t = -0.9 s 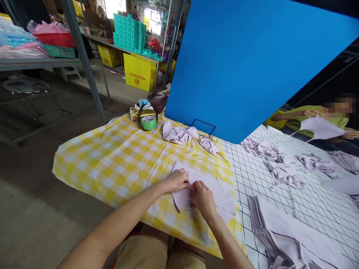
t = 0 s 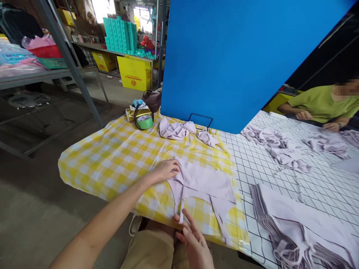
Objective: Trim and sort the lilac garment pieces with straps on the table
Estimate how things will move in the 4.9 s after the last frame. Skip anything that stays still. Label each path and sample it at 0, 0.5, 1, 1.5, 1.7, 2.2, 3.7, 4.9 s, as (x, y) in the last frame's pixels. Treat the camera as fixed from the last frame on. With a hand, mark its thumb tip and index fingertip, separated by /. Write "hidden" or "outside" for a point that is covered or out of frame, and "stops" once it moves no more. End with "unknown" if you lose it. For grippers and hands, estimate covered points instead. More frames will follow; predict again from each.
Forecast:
lilac garment piece with straps: (202, 185) (198, 183) (197, 182) (198, 179) (200, 176) (206, 175) outside (297, 220)
left hand: (178, 172)/(180, 174) (176, 161)/(173, 161) (175, 163)/(173, 160) (175, 160)/(174, 161) (178, 152)/(177, 154) (172, 170)/(173, 173) outside (260, 184)/(260, 177)
right hand: (185, 228)/(182, 213) (228, 175)/(230, 179) (226, 175)/(229, 182) (226, 175)/(229, 180) (230, 168)/(233, 174) (244, 198)/(240, 196) unknown

